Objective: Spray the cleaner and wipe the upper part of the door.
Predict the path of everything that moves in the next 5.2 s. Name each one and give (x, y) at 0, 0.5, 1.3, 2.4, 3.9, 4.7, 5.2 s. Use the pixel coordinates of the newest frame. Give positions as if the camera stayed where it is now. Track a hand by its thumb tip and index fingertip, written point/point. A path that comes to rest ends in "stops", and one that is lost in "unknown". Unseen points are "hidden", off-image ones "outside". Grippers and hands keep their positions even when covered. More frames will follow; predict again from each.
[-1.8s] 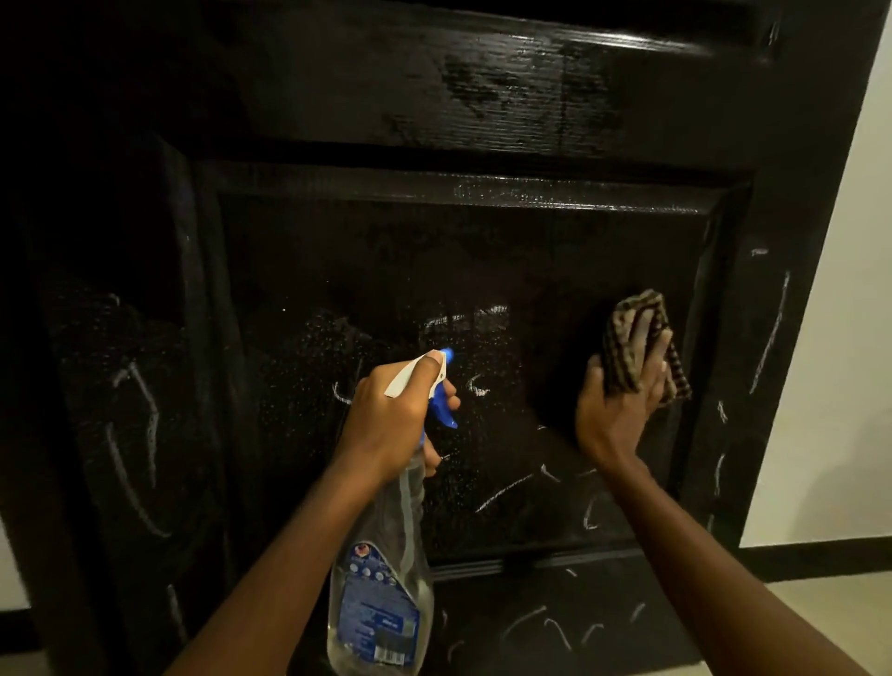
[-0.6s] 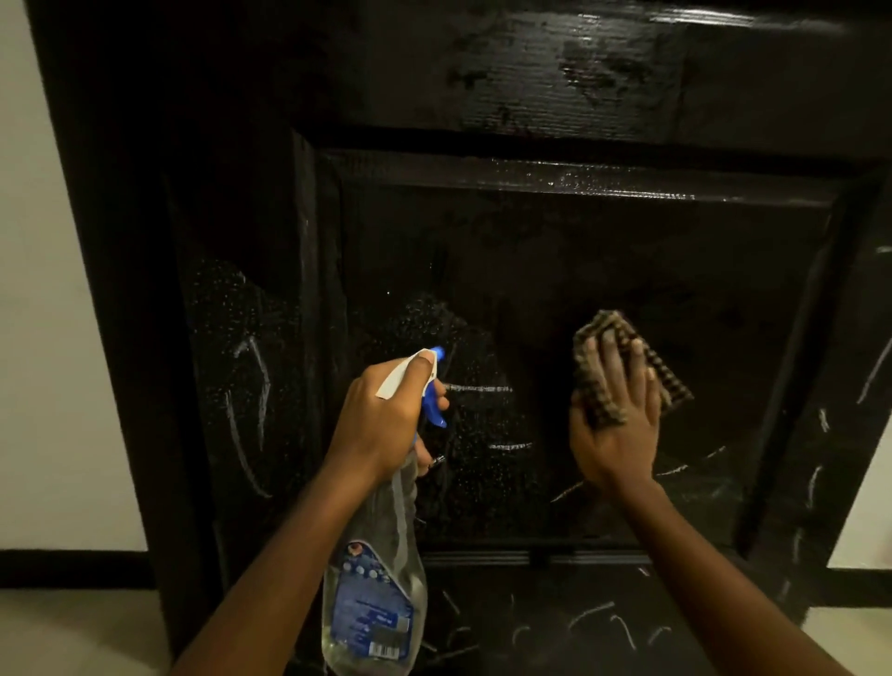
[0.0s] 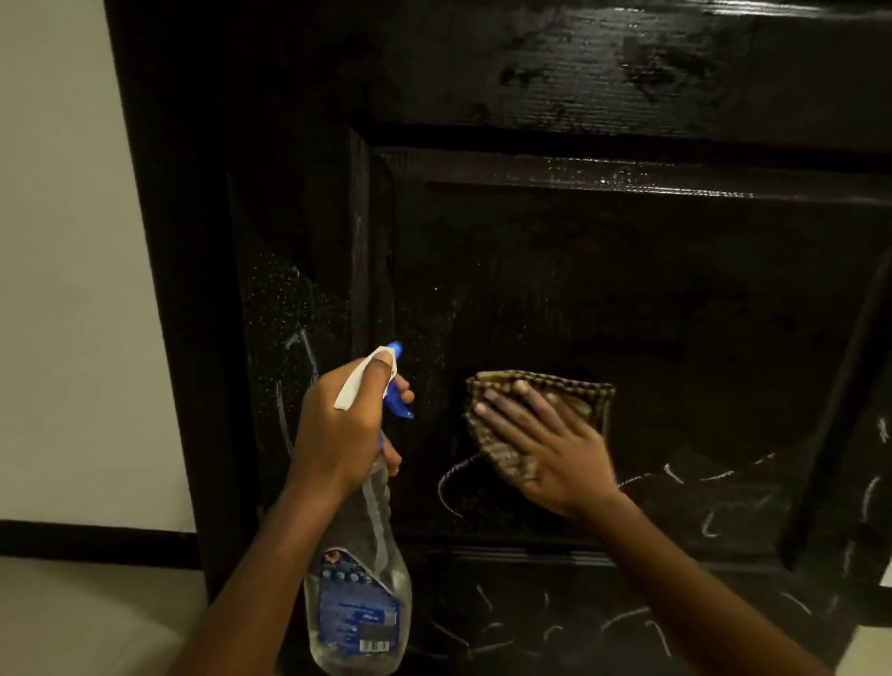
clear spray bottle with blue label: (364, 518) (332, 525) (298, 534) (258, 519) (146, 545) (130, 547) (167, 539)
brown checkered cloth: (532, 418) (471, 327) (428, 342) (437, 252) (301, 348) (301, 339) (323, 346)
left hand: (384, 349)/(408, 393) (342, 356)/(373, 397) (304, 369)/(333, 403) (271, 351)/(306, 390) (141, 364)/(190, 405) (131, 372)/(180, 413) (158, 373)/(203, 410)
right hand: (505, 458)/(487, 399) (424, 372)/(419, 307) (392, 383)/(377, 323) (394, 291)/(386, 253) (272, 394)/(247, 333) (289, 385)/(253, 338) (301, 386)/(270, 333)

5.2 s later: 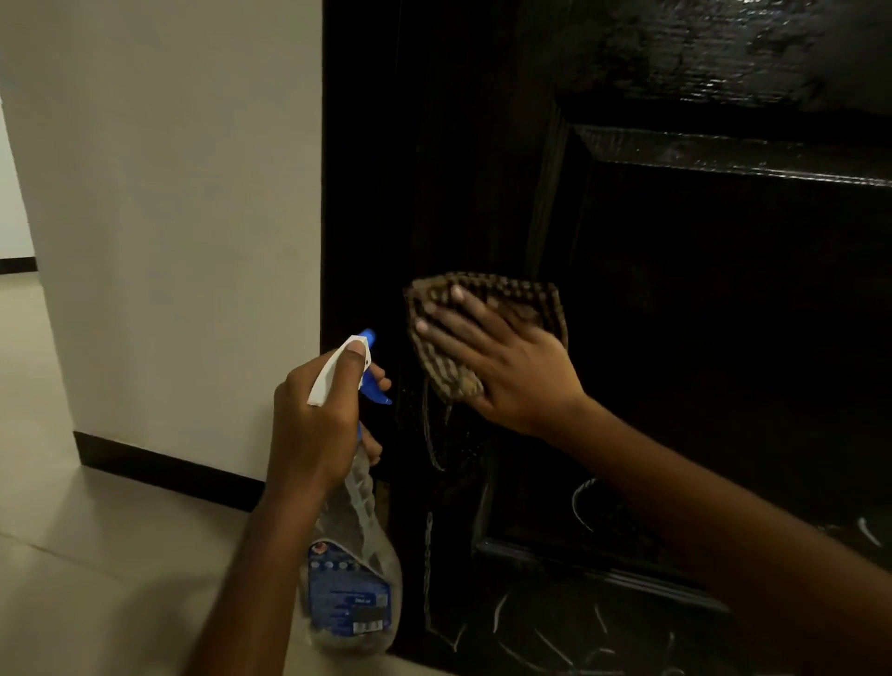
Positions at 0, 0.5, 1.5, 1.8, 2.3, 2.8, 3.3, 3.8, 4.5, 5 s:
clear spray bottle with blue label: (351, 505) (391, 576) (334, 609) (330, 612) (349, 621) (421, 633) (448, 629) (428, 625) (440, 623) (489, 602)
brown checkered cloth: (482, 332) (582, 336) (489, 480) (471, 404) (555, 434) (653, 514) (583, 522) (547, 503) (559, 544) (700, 424)
left hand: (351, 341)/(382, 383) (406, 400)/(430, 439) (340, 457)/(366, 487) (333, 464)/(359, 493) (364, 477)/(384, 507) (448, 490)/(463, 516) (460, 484)/(478, 511) (445, 487)/(455, 497) (457, 481)/(469, 500) (498, 457)/(518, 487)
right hand: (456, 370)/(432, 313) (523, 371)/(533, 304) (469, 515)/(450, 458) (424, 436)/(424, 379) (505, 458)/(517, 401) (607, 535)/(610, 483) (562, 557)/(536, 497) (517, 530)/(508, 483) (551, 576)/(522, 521) (631, 439)/(666, 384)

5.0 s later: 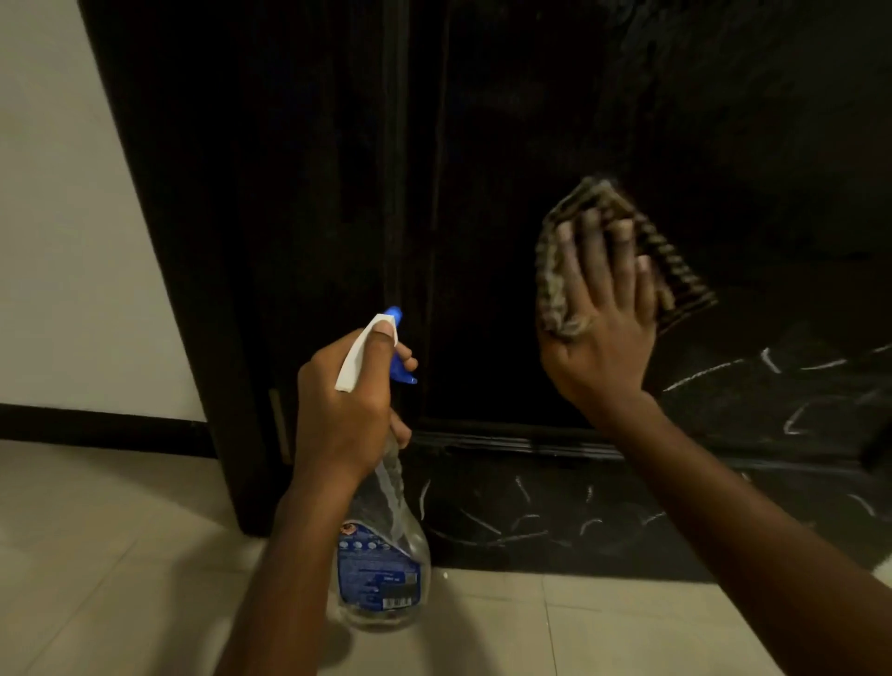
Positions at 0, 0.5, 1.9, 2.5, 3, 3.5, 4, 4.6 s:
clear spray bottle with blue label: (379, 485) (449, 453) (644, 431) (652, 441) (606, 440) (687, 452) (778, 449) (841, 398)
brown checkered cloth: (613, 262) (735, 284) outside (860, 419) (768, 458) (884, 420) outside outside
left hand: (378, 323)/(410, 359) (467, 276)/(489, 324) (690, 271)/(694, 327) (697, 279)/(704, 333) (642, 280)/(646, 330) (731, 294)/(739, 347) (843, 294)/(841, 350) outside
right hand: (541, 294)/(576, 220) (665, 305)/(715, 240) outside (846, 373)/(811, 396) (714, 474)/(745, 420) (851, 401)/outside (885, 390)/outside outside

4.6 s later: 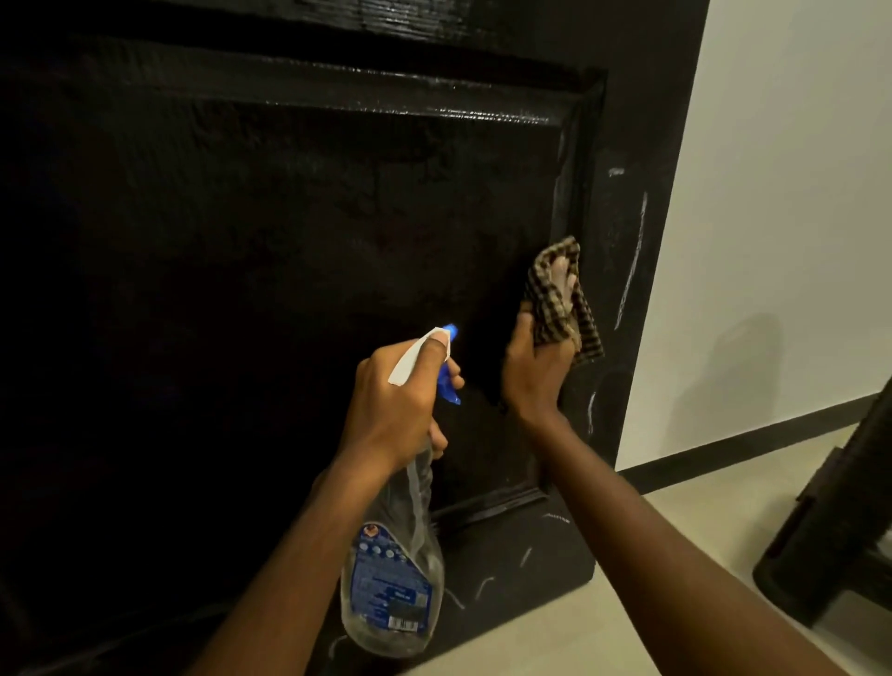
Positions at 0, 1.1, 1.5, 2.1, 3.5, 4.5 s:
clear spray bottle with blue label: (404, 496) (495, 398) (485, 387) (472, 419) (469, 517) (464, 551)
brown checkered cloth: (562, 300) (694, 211) (637, 239) (646, 314) (622, 368) (624, 437)
left hand: (436, 331)/(455, 379) (556, 219)/(556, 280) (528, 205)/(535, 265) (518, 251)/(526, 305) (507, 378)/(516, 422) (508, 415)/(514, 454)
right hand: (525, 309)/(545, 275) (690, 181)/(669, 184) (591, 252)/(629, 207) (616, 306)/(644, 297) (584, 358)/(624, 352) (604, 421)/(590, 424)

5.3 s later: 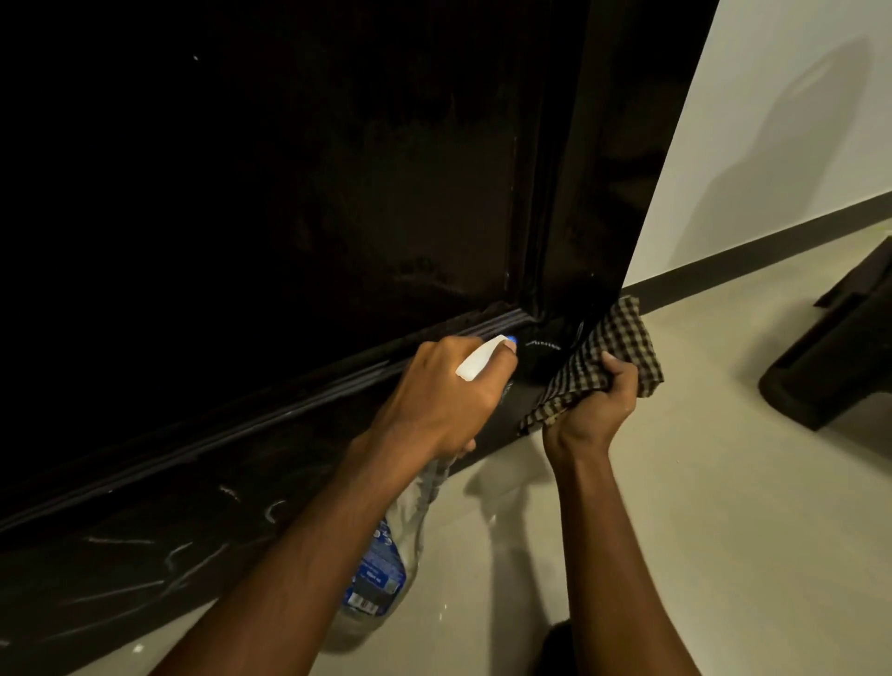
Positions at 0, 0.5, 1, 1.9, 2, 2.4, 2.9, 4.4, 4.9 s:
clear spray bottle with blue label: (413, 495) (395, 499) (366, 527) (316, 574) (331, 557) (335, 567) (293, 603) outside outside
brown checkered cloth: (602, 362) (573, 382) (547, 399) hidden hidden hidden (513, 403) (446, 400) (410, 439)
left hand: (508, 336)/(500, 386) (457, 337)/(463, 383) (419, 356)/(433, 399) (359, 384)/(381, 430) (375, 383)/(398, 422) (382, 392)/(402, 432) (362, 409)/(375, 461) (133, 474)/(188, 511) (40, 503)/(126, 524)

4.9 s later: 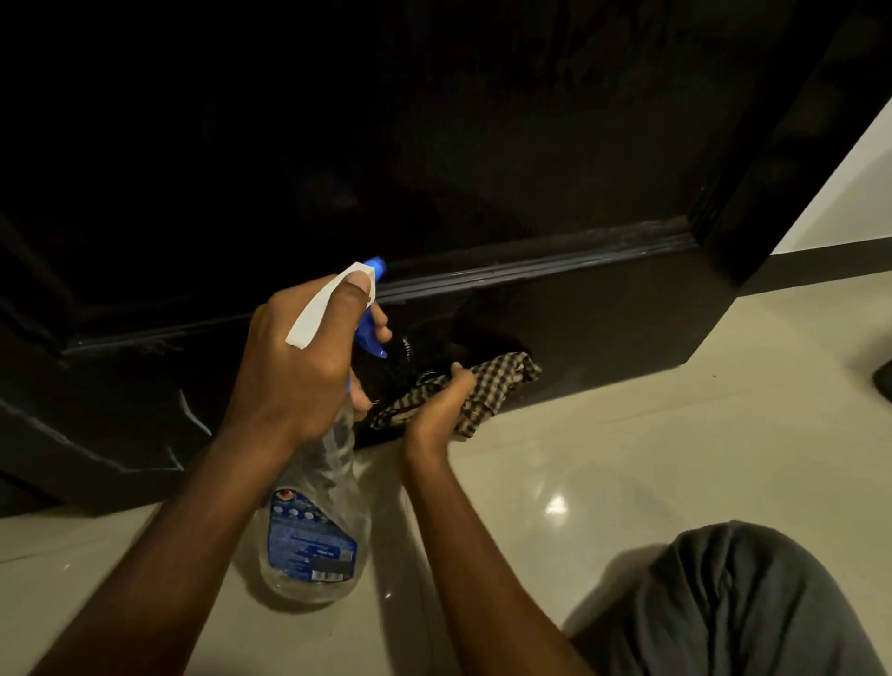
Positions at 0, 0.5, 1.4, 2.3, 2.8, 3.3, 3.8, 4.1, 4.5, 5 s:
clear spray bottle with blue label: (325, 453) (321, 490) (251, 513) (199, 541) (89, 620) (19, 582) outside outside outside outside
brown checkered cloth: (549, 343) (509, 372) (421, 400) (485, 374) (388, 331) (385, 424) (301, 451) (348, 401) (209, 359) (255, 451)
left hand: (353, 271)/(383, 321) (380, 315)/(392, 364) (270, 329)/(310, 371) (234, 350)/(272, 390) (167, 385)/(195, 438) outside/(87, 384) outside/(26, 382) outside/(46, 444) outside outside

